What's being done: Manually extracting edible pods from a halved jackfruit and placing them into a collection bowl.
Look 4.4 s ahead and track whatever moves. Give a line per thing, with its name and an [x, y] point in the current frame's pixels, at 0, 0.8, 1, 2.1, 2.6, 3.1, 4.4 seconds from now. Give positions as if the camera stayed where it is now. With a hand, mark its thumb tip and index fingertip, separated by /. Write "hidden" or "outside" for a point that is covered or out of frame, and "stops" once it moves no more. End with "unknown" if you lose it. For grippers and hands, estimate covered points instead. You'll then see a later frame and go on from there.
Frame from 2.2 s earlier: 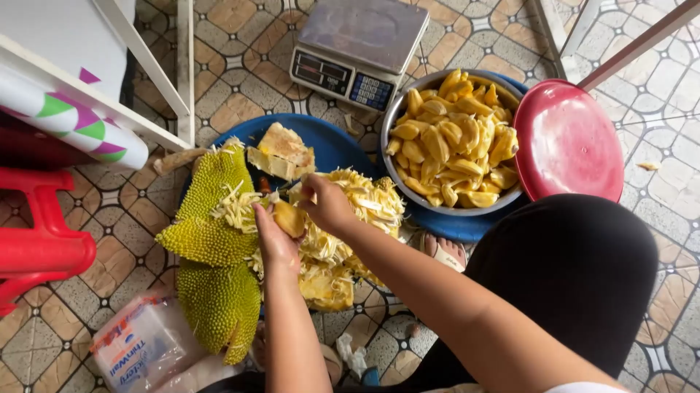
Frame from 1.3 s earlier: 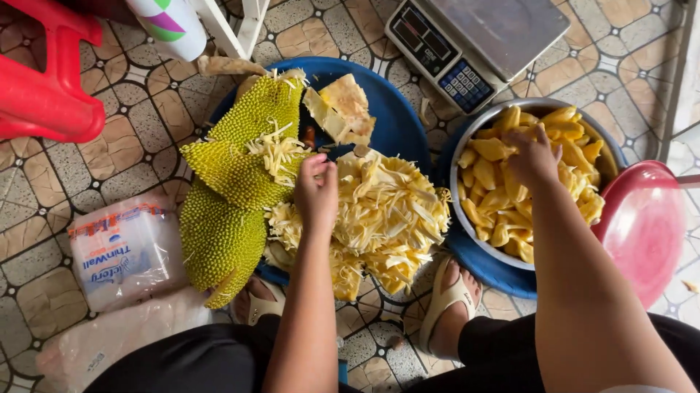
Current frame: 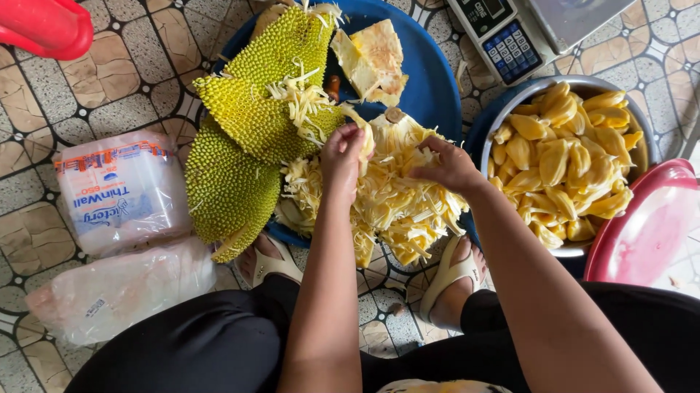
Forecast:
peeled fibrous jackfruit half: [392, 191] [387, 186] [387, 193] [390, 186] [387, 180] [386, 183] [375, 184]
yellow jackfruit pod: hidden hidden hidden hidden hidden [426, 158] [410, 144]
left hand: [363, 131]/[359, 128] [415, 184]/[421, 157] [425, 167]/[425, 163] [418, 166]/[410, 147] [424, 177]/[414, 178] [434, 182]/[427, 171] [435, 195]/[431, 177]
right hand: [410, 176]/[420, 152] [421, 168]/[419, 162] [428, 169]/[423, 161] [440, 176]/[433, 162] [425, 162]/[431, 156] [424, 171]/[428, 154] [417, 164]/[408, 162]

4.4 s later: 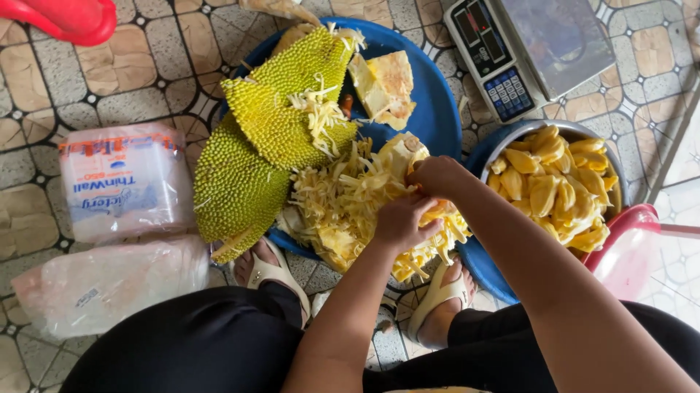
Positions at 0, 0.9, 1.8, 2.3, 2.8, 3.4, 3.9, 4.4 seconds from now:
peeled fibrous jackfruit half: [377, 204] [386, 204] [410, 203] [408, 205] [397, 205] [394, 204] [396, 203] [390, 205]
yellow jackfruit pod: [416, 170] [438, 168] [572, 179] hidden hidden hidden hidden hidden
left hand: [441, 220]/[438, 203] [437, 226]/[435, 207] [442, 191]/[441, 177] [443, 199]/[435, 184] [434, 193]/[440, 185] [440, 192]/[444, 184] [447, 196]/[451, 183] [445, 193]/[441, 184]
right hand: [422, 189]/[412, 187] [444, 168]/[442, 161] [569, 188]/[574, 175] [436, 193]/[437, 174] [442, 199]/[441, 187] [446, 201]/[455, 197] [447, 195]/[455, 181] [447, 203]/[443, 193]

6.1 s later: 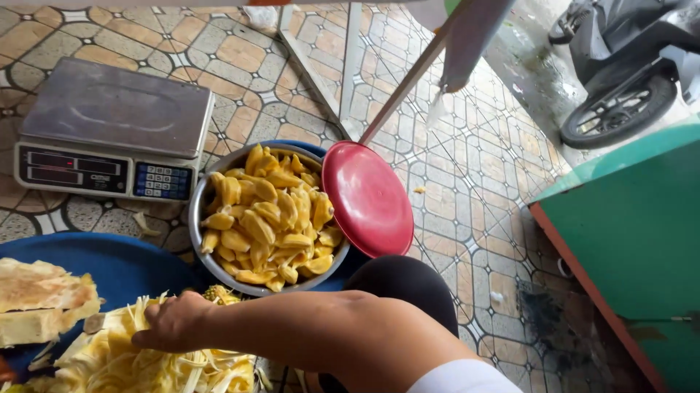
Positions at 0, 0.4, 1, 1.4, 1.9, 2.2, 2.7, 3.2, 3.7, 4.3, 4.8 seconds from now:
peeled fibrous jackfruit half: [153, 351] [161, 362] outside outside [152, 390] [154, 391] outside [159, 387] outside outside outside
yellow jackfruit pod: hidden hidden hidden [134, 350] [104, 354] [83, 357] [44, 363] [294, 183] hidden hidden hidden
yellow jackfruit pod: hidden hidden hidden hidden hidden hidden hidden hidden hidden [166, 337] [153, 369]
right hand: [143, 347]/[140, 339] [138, 341]/[163, 319] [177, 324]/[154, 312] [182, 329]/[157, 328] [178, 326]/[147, 325] [187, 319]/[153, 323] [117, 329]/[116, 321] [290, 192]/[309, 173] [160, 314]/[159, 283] [175, 334]/[182, 331] [183, 347]/[184, 349]

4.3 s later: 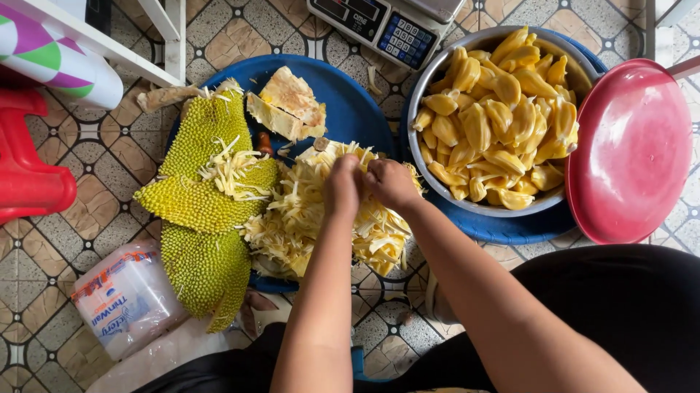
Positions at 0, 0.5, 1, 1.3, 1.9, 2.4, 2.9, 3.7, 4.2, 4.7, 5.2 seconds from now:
peeled fibrous jackfruit half: [334, 207] [336, 212] [346, 209] [347, 206] [351, 208] [338, 210] [341, 212] [325, 212] [317, 216] [320, 208] [319, 203]
yellow jackfruit pod: [360, 175] [344, 192] [336, 186] [331, 181] [331, 204] [336, 203] [388, 128] hidden hidden hidden hidden
left hand: [360, 161]/[365, 165] [353, 186]/[342, 182] [346, 185]/[343, 185] [337, 195]/[331, 186] [336, 179]/[339, 185] [332, 180]/[336, 184] [319, 177]/[329, 182] [320, 177]/[299, 172] [288, 162]/[295, 166] [295, 175]/[289, 163] [281, 144]/[294, 169]
right hand: [365, 176]/[369, 177] [369, 189]/[368, 191] [361, 213]/[368, 197] [369, 213]/[371, 200] [341, 218]/[333, 193] [344, 215]/[338, 195] [395, 140]/[399, 119] [334, 218]/[325, 197] [325, 185]/[330, 175] [297, 172]/[314, 156] [347, 137]/[338, 134]

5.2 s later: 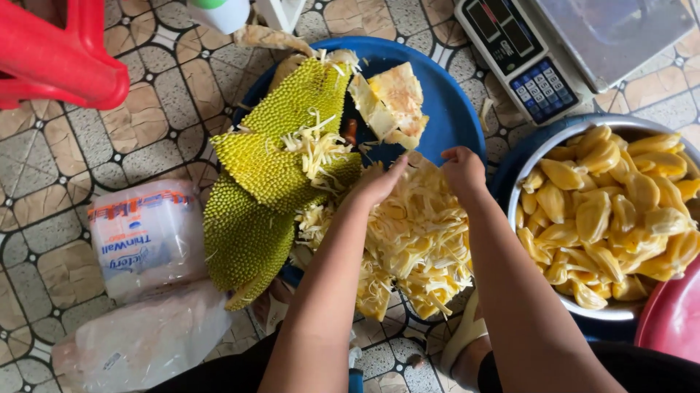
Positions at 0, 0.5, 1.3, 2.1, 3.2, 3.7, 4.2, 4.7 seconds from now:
peeled fibrous jackfruit half: [416, 231] [428, 207] [404, 192] [371, 191] [409, 177] [394, 175] [418, 176] [413, 175]
left hand: [410, 157]/[391, 179] [427, 171]/[384, 163] [306, 252]/[299, 255] [207, 246]/[229, 257] [366, 214]/[378, 211] [352, 220]/[364, 212] [395, 218]/[411, 189] [399, 208]/[405, 189]
right hand: [449, 166]/[440, 158] [454, 166]/[451, 145] [309, 227]/[297, 216] [421, 218]/[416, 209] [402, 207]/[401, 184] [389, 226]/[390, 210] [399, 221]/[404, 206] [406, 210]/[404, 207]

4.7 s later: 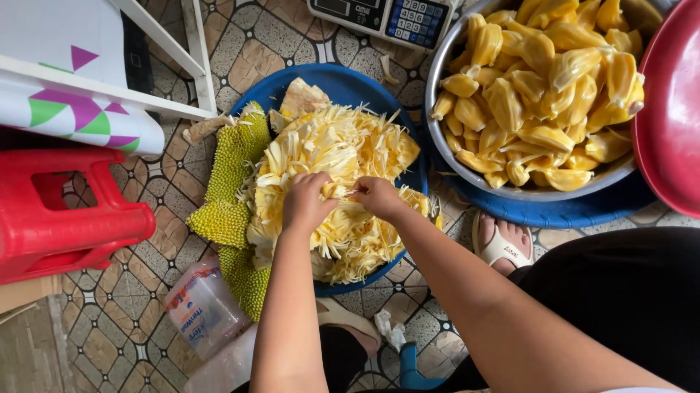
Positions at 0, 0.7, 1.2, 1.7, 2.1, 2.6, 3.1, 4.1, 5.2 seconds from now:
peeled fibrous jackfruit half: [312, 175] [303, 181] [302, 179] [306, 179] [305, 180] [307, 182] [311, 179] [307, 188] [332, 173]
yellow jackfruit pod: [331, 190] [322, 206] [322, 211] [322, 213] [323, 213] [327, 219] [326, 219] [327, 205] [319, 210]
left hand: [335, 201]/[329, 184] [327, 209]/[323, 198] [327, 212]/[321, 203] [330, 212]/[319, 207] [329, 212]/[321, 207] [338, 216]/[320, 210] [338, 222]/[318, 212] [340, 211]/[319, 203] [308, 202]/[317, 196]
right hand: [353, 197]/[353, 194] [329, 178]/[329, 159] [323, 181]/[336, 164] [335, 182]/[344, 171] [330, 186]/[339, 171] [338, 172]/[342, 172] [338, 172]/[346, 170] [395, 205]/[390, 188] [375, 218]/[368, 166]

